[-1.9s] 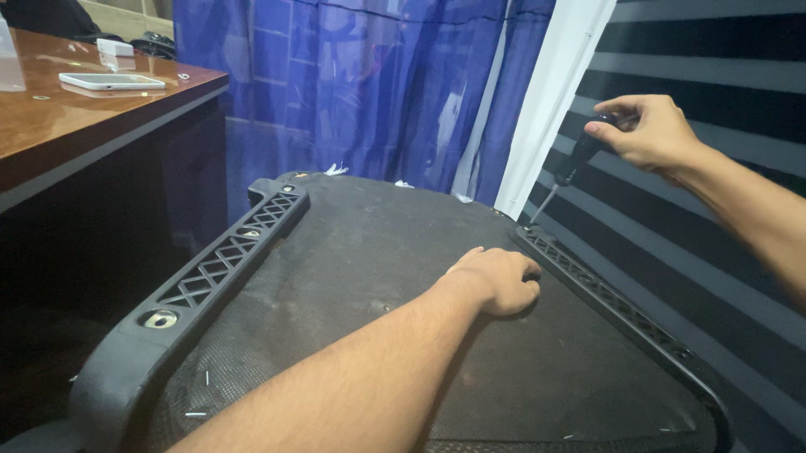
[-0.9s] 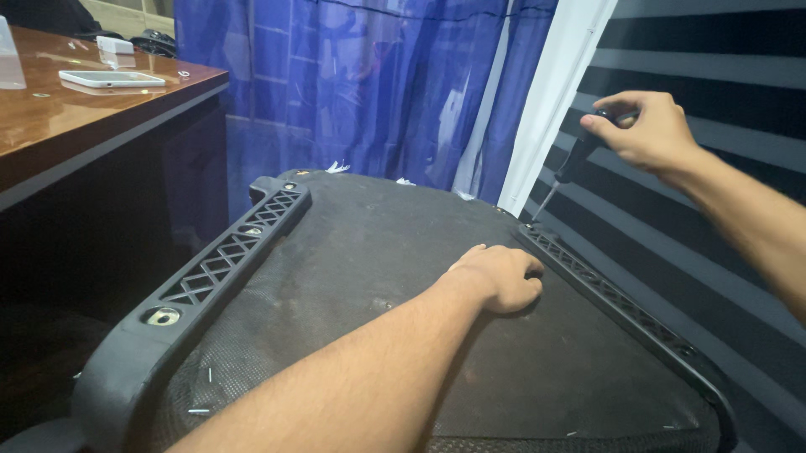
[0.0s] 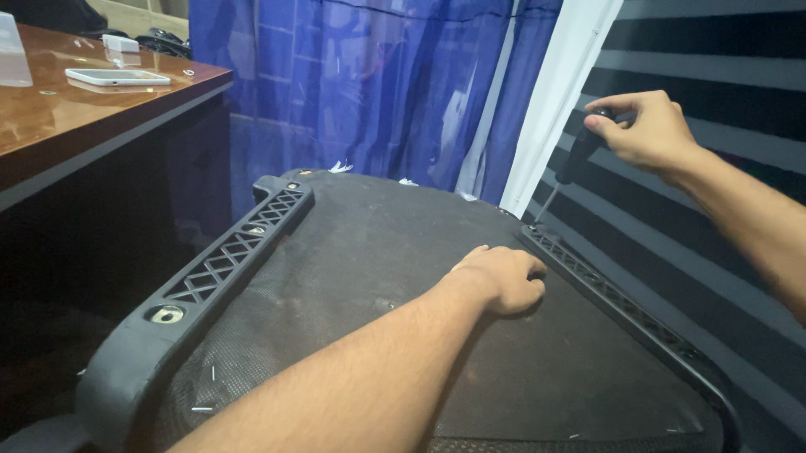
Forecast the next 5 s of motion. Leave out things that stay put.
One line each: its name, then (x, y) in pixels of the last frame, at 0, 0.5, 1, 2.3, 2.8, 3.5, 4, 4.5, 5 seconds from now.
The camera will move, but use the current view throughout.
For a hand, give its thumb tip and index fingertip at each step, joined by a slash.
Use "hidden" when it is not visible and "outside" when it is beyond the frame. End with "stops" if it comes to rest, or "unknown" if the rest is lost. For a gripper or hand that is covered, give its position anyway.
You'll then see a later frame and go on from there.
right hand: (591, 124)/(592, 113) (593, 107)/(592, 123) (594, 127)/(605, 106) (596, 113)/(606, 114) (601, 129)/(612, 121) (596, 122)/(606, 120) (605, 128)/(602, 120) (596, 119)/(611, 118) (598, 128)/(588, 117)

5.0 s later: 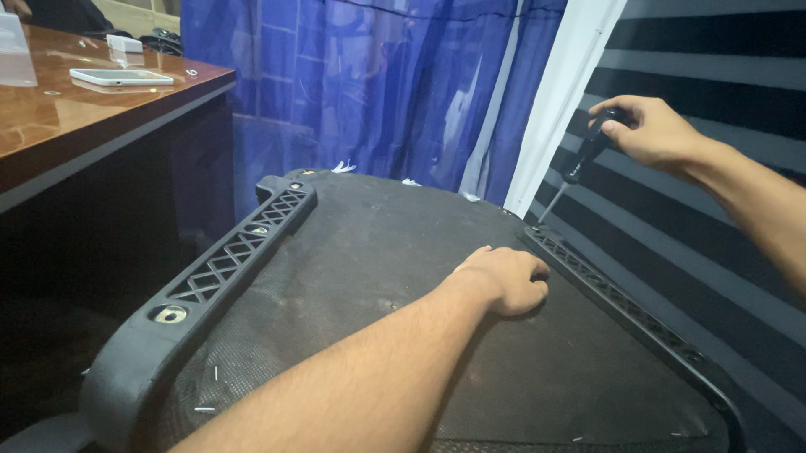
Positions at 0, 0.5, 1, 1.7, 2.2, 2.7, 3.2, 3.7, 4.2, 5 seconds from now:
right hand: (604, 128)/(595, 117) (597, 123)/(608, 117) (610, 125)/(600, 121) (588, 125)/(608, 117) (597, 112)/(606, 110) (600, 125)/(610, 123) (608, 128)/(601, 118) (605, 127)/(612, 118) (609, 113)/(614, 117) (610, 130)/(602, 115)

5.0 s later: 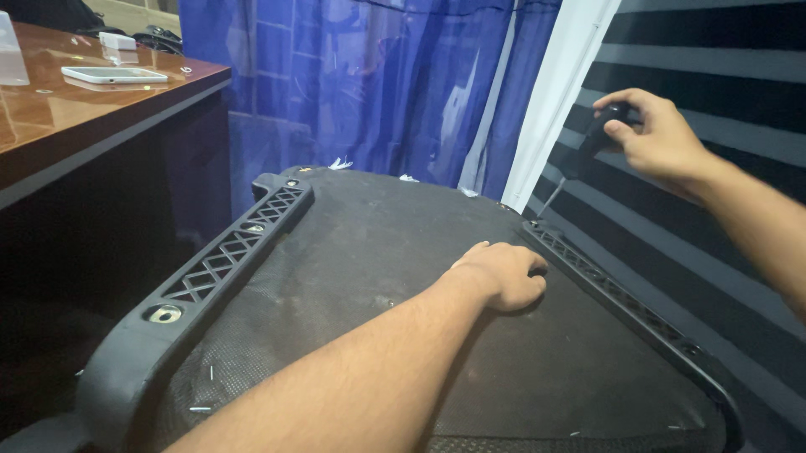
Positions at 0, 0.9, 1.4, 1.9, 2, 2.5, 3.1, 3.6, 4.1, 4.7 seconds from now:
black-handled screwdriver: (579, 157) (550, 196) (498, 228) (500, 261) (499, 262) (499, 271) stops
left hand: (536, 281)/(541, 264) (528, 208)/(522, 221) (507, 225)/(495, 227) (510, 241)/(491, 235) (507, 241)/(492, 246) (507, 245)/(490, 254) stops
right hand: (604, 124)/(596, 110) (572, 189)/(592, 189) (525, 234)/(521, 242) (539, 228)/(544, 214) (539, 227)/(542, 218) (536, 226)/(535, 221) (534, 225)/(537, 224) stops

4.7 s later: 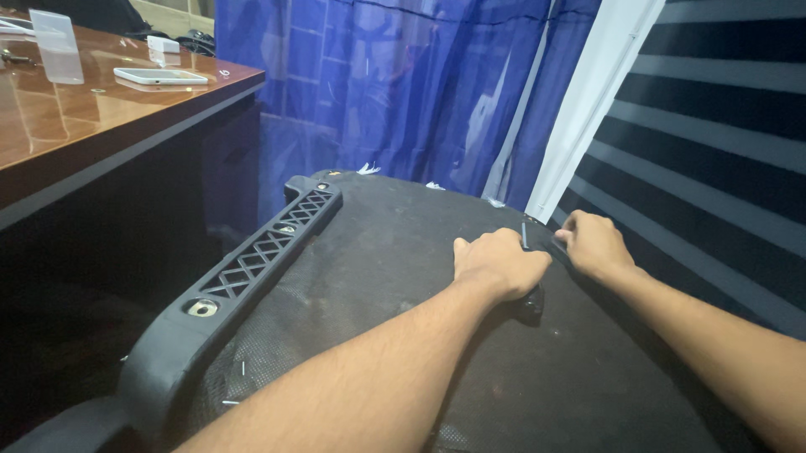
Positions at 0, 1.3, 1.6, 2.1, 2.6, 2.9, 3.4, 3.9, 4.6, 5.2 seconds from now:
black-handled screwdriver: (531, 286) (530, 287) (527, 277) (516, 273) (514, 271) (515, 271) (516, 273) (530, 276) (500, 267) (489, 259)
left hand: (540, 259)/(521, 265) (534, 263)/(517, 273) (532, 248)/(512, 257) (517, 226)/(506, 230) (511, 227)/(507, 233) (507, 230)/(505, 240) (500, 238)/(495, 243) (490, 250)/(474, 242) (385, 154)/(344, 184) (276, 194)/(287, 224)
right hand: (560, 235)/(569, 235) (569, 217)/(570, 213) (566, 212)/(563, 212) (515, 228)/(512, 222) (514, 223)/(507, 231) (513, 231)/(506, 234) (508, 234)/(501, 233) (518, 233)/(511, 235) (482, 258)/(483, 220) (471, 249)/(468, 227)

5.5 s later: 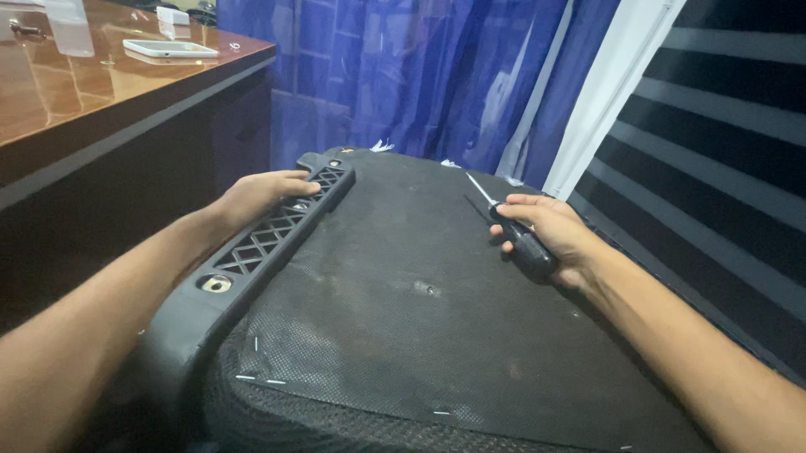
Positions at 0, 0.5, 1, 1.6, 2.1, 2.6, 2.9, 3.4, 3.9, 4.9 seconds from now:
black-handled screwdriver: (514, 229) (491, 204) (484, 204) (483, 204) (482, 204) (480, 205) (481, 203) (485, 174) (443, 109) (400, 87)
left hand: (318, 185)/(318, 185) (322, 187)/(327, 208) (324, 190)/(328, 193) (317, 180)/(319, 182) (314, 181)/(315, 175) (312, 182)/(314, 175) (311, 181)/(316, 174) (315, 163)/(313, 177) (351, 142)/(333, 157) (341, 163)/(327, 164)
right hand: (499, 210)/(498, 201) (484, 202)/(482, 176) (489, 206)/(483, 193) (485, 204)/(477, 192) (483, 202)/(476, 192) (481, 203)/(474, 192) (480, 203)/(474, 191) (472, 188)/(475, 163) (439, 125)/(440, 90) (401, 52)/(411, 60)

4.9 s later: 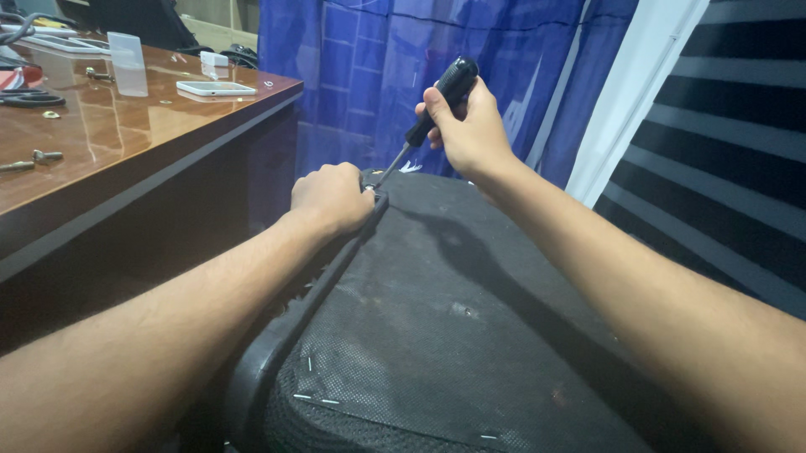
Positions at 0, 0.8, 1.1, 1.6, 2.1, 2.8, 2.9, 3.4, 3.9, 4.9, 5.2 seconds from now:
black-handled screwdriver: (427, 122) (411, 124) (412, 124) (407, 125) (408, 165) (418, 193) (419, 176) (414, 164) (413, 214) (409, 150) (408, 197)
right hand: (429, 90)/(437, 96) (398, 115)/(416, 101) (400, 113)/(417, 99) (389, 113)/(406, 97) (390, 178)/(404, 155) (402, 190)/(405, 184) (404, 169)/(409, 166) (397, 159)/(404, 162) (396, 212)/(397, 203) (398, 139)/(396, 150) (391, 193)/(397, 190)

